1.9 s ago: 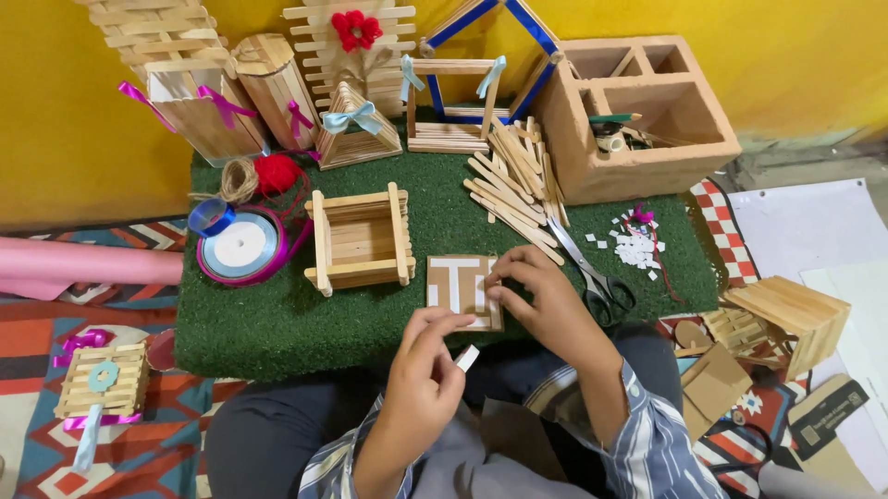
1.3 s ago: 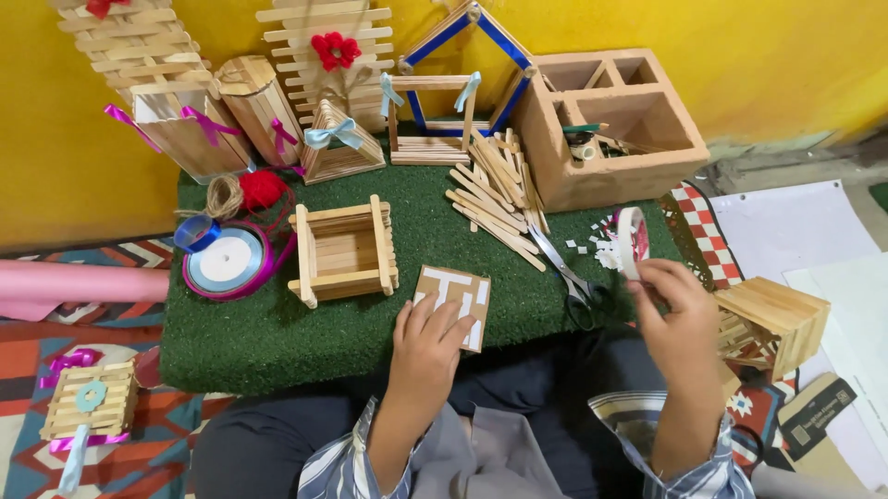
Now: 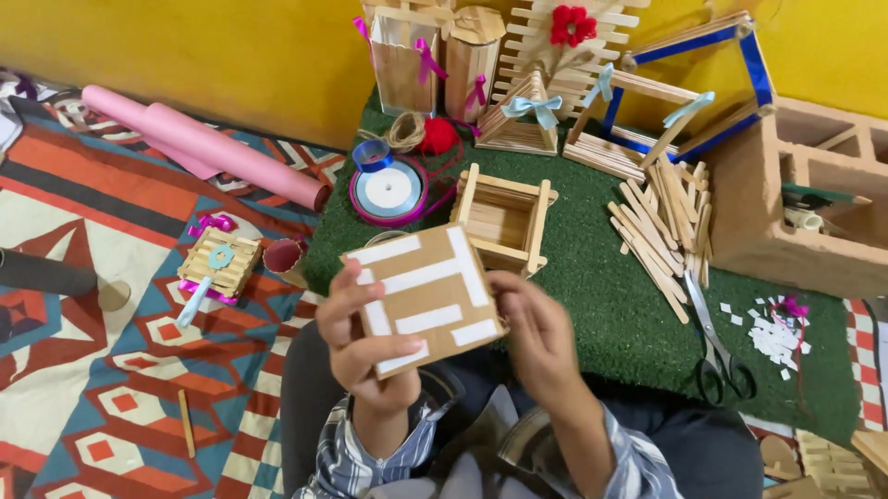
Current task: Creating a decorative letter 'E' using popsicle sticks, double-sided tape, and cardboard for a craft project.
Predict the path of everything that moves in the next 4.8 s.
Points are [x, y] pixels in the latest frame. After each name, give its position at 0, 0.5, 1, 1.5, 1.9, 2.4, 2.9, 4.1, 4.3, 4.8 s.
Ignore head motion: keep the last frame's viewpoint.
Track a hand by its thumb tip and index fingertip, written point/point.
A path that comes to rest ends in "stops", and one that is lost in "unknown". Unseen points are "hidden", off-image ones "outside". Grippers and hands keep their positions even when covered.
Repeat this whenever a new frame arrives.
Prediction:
cardboard square with white tape strips: [423, 299] [586, 314] [579, 315] [582, 319] [587, 322] [588, 322] [590, 325] [576, 316] [562, 306] [568, 306]
white tape backing strip: [468, 266] [630, 313] [615, 319] hidden hidden hidden hidden [632, 328] [599, 319] [644, 341]
left hand: [416, 333]/[418, 347] [549, 335]/[554, 287] [559, 327]/[552, 291] [569, 334]/[567, 299] [571, 335]/[572, 302] [574, 335]/[575, 302] [574, 336]/[575, 308] [559, 324]/[550, 290] [547, 315]/[539, 284] [547, 316]/[545, 288]
right hand: [497, 311]/[476, 282] [623, 339]/[653, 304] [632, 312]/[639, 304] [644, 312]/[647, 304] [646, 315]/[648, 316] [648, 317]/[648, 310] [645, 324]/[653, 319] [674, 323]/[656, 328] [722, 333]/[703, 341] [682, 336]/[674, 346]

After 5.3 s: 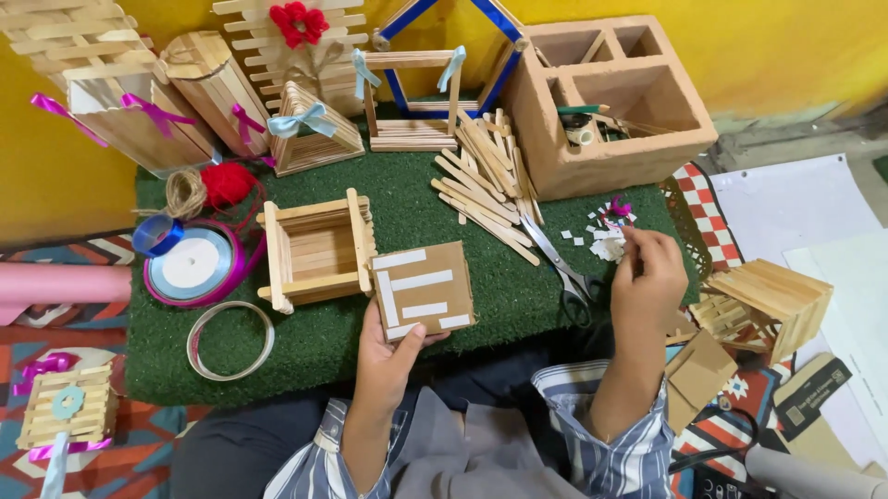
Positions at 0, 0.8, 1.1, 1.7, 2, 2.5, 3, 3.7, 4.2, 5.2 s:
right hand: [634, 247]/[622, 232] [441, 325]/[444, 316] [429, 318]/[429, 316] [436, 315]/[434, 313] [433, 315]/[435, 314] [435, 317]/[436, 314] [436, 320]/[434, 315] [437, 326]/[439, 318] [431, 314]/[436, 313] [444, 313]/[451, 310]

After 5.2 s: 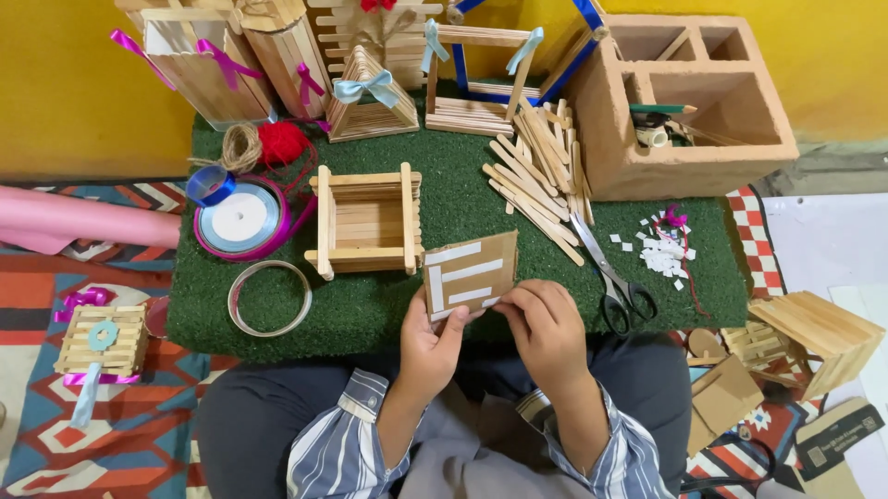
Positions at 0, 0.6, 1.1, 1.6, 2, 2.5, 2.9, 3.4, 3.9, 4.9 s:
right hand: [495, 299]/[503, 297] [493, 299]/[507, 301] [495, 300]/[507, 301] [494, 302]/[512, 303] [495, 301]/[503, 303] [495, 296]/[503, 293] [494, 297]/[499, 294] [494, 295]/[499, 291] [494, 299]/[505, 285] [520, 293]/[523, 271]

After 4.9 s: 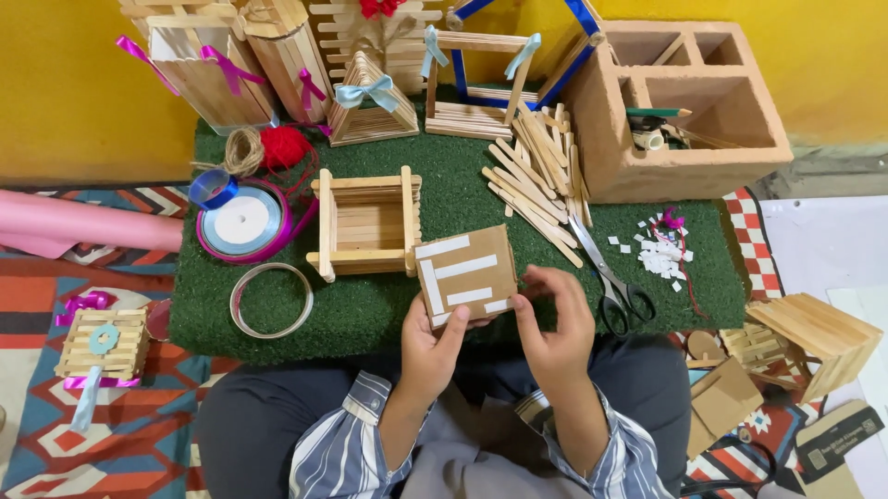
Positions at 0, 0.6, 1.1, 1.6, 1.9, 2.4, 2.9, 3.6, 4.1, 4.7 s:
left hand: [466, 307]/[453, 279] [477, 314]/[467, 284] [478, 313]/[469, 289] [482, 313]/[471, 289] [479, 316]/[465, 283] [472, 308]/[459, 280] [467, 307]/[457, 279] [464, 306]/[456, 282] stops
right hand: [520, 292]/[523, 270] [491, 300]/[491, 296] [490, 304]/[496, 304] [491, 303]/[495, 300] [489, 302]/[497, 305] [495, 303]/[491, 304] [492, 301]/[493, 306] [492, 305]/[485, 284] [506, 296]/[515, 292] [505, 296]/[508, 294]

